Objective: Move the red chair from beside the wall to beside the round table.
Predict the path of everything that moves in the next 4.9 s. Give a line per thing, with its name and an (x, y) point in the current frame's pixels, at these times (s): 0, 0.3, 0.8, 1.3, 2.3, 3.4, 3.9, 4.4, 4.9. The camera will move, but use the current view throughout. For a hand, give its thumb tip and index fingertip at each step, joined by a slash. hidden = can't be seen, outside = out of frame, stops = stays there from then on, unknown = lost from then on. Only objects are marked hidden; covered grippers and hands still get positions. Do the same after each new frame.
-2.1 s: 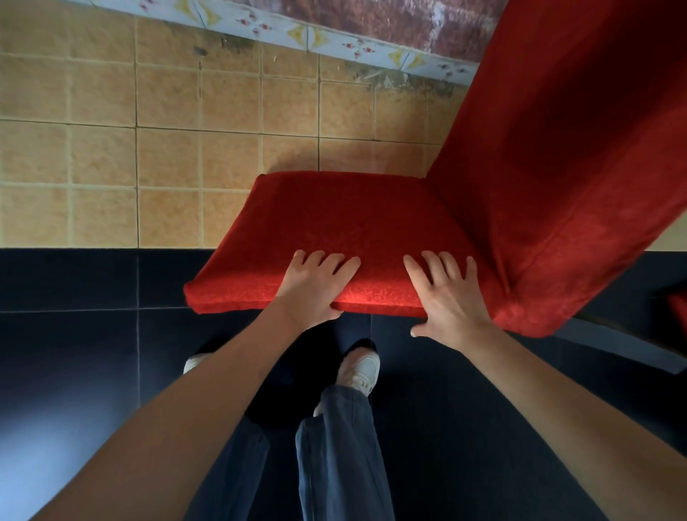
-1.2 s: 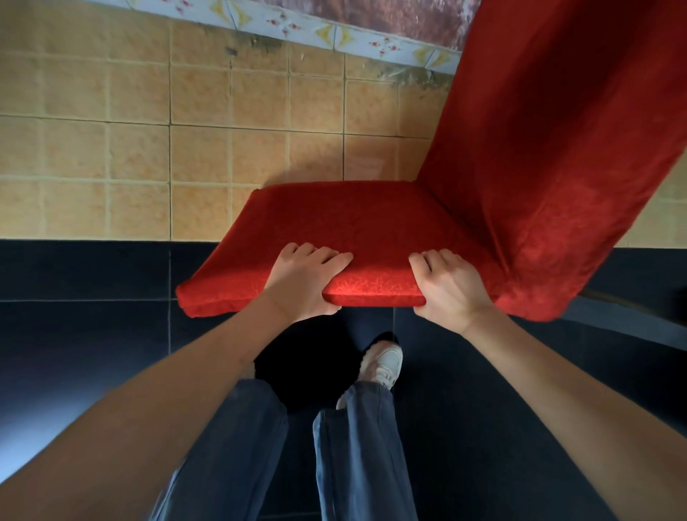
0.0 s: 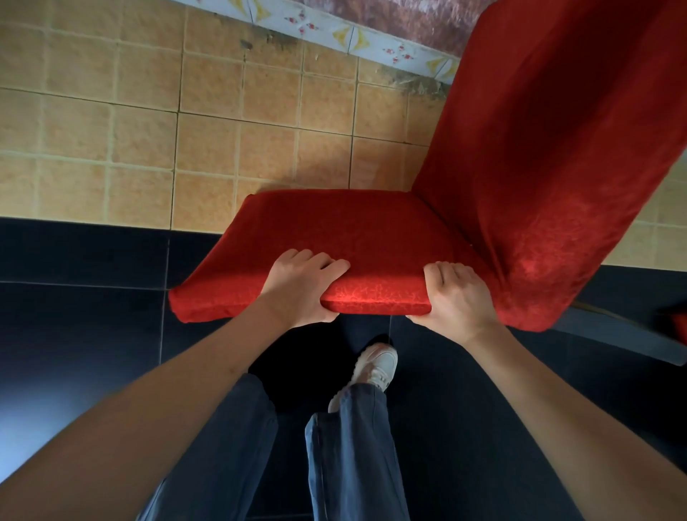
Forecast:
red fabric-covered chair: (467, 215) (451, 222) (426, 215) (426, 203) (392, 207) (424, 174) (430, 166) (554, 142) outside
left hand: (330, 316)/(335, 270) (320, 319)/(324, 273) (268, 300)/(277, 241) (233, 300)/(231, 220) (159, 288)/(155, 225) (142, 252)/(129, 192) (144, 251)/(130, 182) (154, 218)/(139, 116) unknown
right hand: (413, 323)/(438, 285) (406, 319)/(428, 283) (346, 326)/(379, 285) (344, 311)/(375, 255) (233, 290)/(267, 237) (270, 256)/(291, 223) (279, 253)/(298, 223) (342, 239)/(391, 194) (680, 315)/outside

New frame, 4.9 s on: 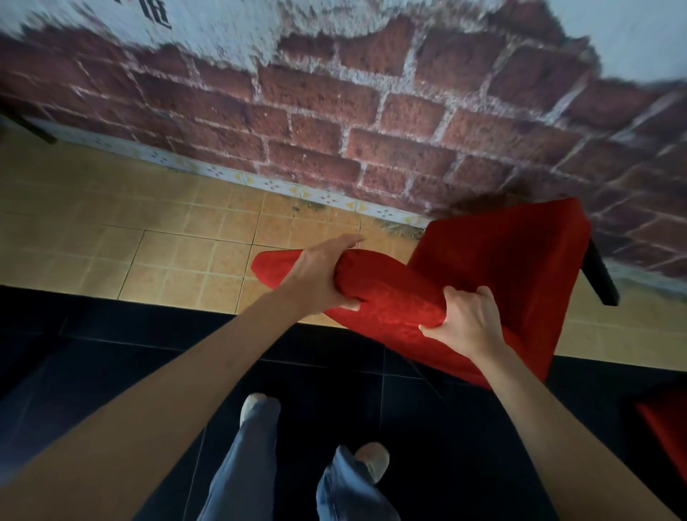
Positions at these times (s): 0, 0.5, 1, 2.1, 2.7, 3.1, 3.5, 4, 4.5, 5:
red fabric-covered chair: (456, 285) (476, 294) (491, 304) (547, 340) (545, 354) (528, 362) (527, 362) (491, 351) (464, 348) (462, 348)
left hand: (361, 308)/(364, 248) (475, 343)/(479, 290) (501, 387)/(518, 310) (623, 480)/(680, 419) (655, 511)/outside outside (632, 515)/(664, 469) (527, 459)/(568, 419) (435, 419)/(482, 392) (411, 416)/(477, 395)
right hand: (419, 325)/(450, 313) (503, 360)/(540, 348) (579, 406)/(618, 391) outside outside outside outside outside outside outside

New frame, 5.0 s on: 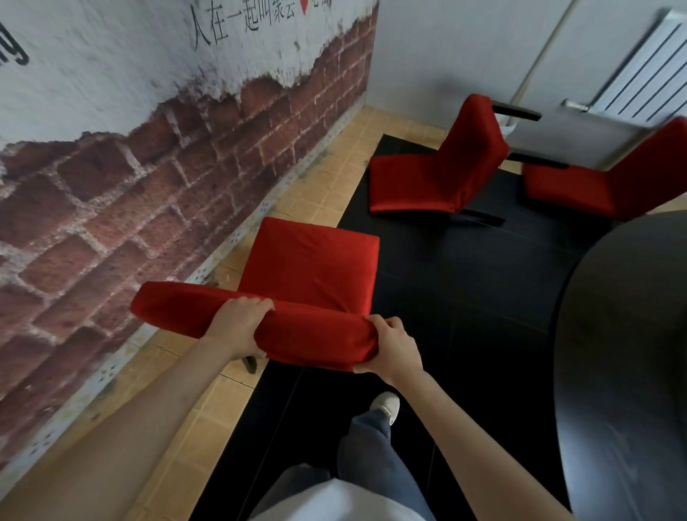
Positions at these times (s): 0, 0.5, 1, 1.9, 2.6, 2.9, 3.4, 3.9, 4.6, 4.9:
red fabric-covered chair: (295, 299) (291, 297) (349, 251) (349, 251) (349, 251) (349, 251) (349, 251) hidden hidden hidden
left hand: (271, 355)/(275, 310) (335, 356)/(333, 293) (471, 262)/(458, 228) (478, 161)/(472, 146) (464, 102)/(458, 92) (457, 88)/(450, 80) (445, 100)/(437, 94) (424, 157)/(418, 151) (404, 196)/(389, 192) (404, 198)/(389, 197)
right hand: (350, 369)/(364, 316) (414, 348)/(423, 282) (505, 282)/(518, 247) (517, 189)/(534, 175) (487, 121)/(498, 113) (479, 105)/(487, 101) (465, 117)/(471, 118) (435, 165)/(446, 167) (422, 197)/(437, 198) (419, 198)/(436, 198)

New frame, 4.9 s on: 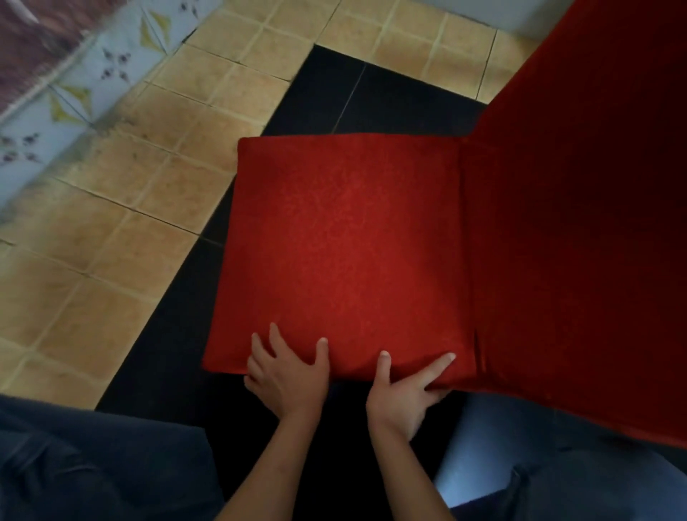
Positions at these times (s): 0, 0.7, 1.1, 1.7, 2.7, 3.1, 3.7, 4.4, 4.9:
red fabric-covered chair: (467, 247) (469, 246) (469, 246) (467, 247) (459, 249) (470, 233) (495, 204) (434, 239) (443, 133)
left hand: (324, 340)/(270, 328) (324, 327)/(249, 356) (322, 326)/(257, 374) (322, 326)/(261, 373) (319, 324)/(268, 364) (307, 313)/(254, 366) (311, 306)/(271, 344) (170, 371)/(78, 441) (133, 296)/outside
right hand: (380, 349)/(451, 350) (373, 334)/(465, 358) (377, 331)/(470, 374) (379, 331)/(459, 389) (388, 328)/(461, 382) (385, 313)/(478, 378) (389, 297)/(508, 369) (284, 377)/(457, 503) (271, 289)/(485, 416)

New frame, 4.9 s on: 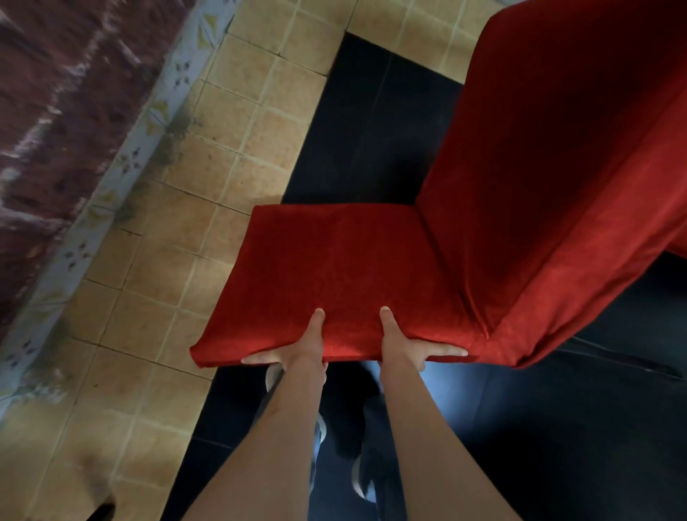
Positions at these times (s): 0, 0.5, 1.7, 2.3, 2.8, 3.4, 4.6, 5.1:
red fabric-covered chair: (462, 242) (470, 195) (480, 141) (459, 130) (434, 140) (438, 154) (420, 150) (426, 139)
left hand: (319, 306)/(258, 354) (324, 258)/(279, 304) (338, 195)/(298, 247) (264, 217)/(188, 205) (276, 265)/(242, 194) (260, 275)/(249, 198) (173, 240)/(192, 190) (167, 248)/(169, 180)
right hand: (383, 305)/(465, 352) (392, 260)/(484, 294) (405, 195)/(494, 227) (351, 243)/(388, 180) (323, 265)/(337, 183) (323, 263)/(342, 189) (290, 242)/(302, 207) (291, 239)/(302, 206)

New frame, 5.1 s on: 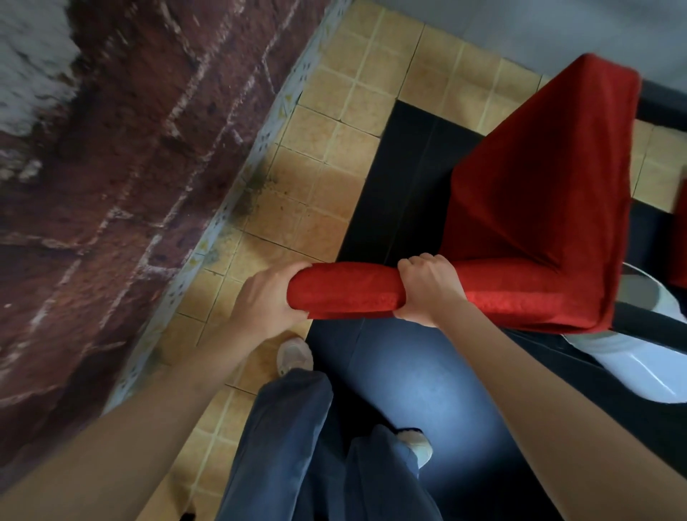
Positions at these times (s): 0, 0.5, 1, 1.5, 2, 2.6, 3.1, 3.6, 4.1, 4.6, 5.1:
red fabric-covered chair: (510, 242) (540, 240) (638, 258) outside outside outside outside hidden hidden hidden outside
left hand: (310, 313)/(311, 262) (331, 313)/(316, 265) (345, 309)/(329, 232) (530, 384)/(517, 226) outside unknown
right hand: (395, 303)/(403, 278) (422, 299)/(438, 274) (451, 309)/(484, 278) (569, 351)/(629, 308) outside outside outside unknown

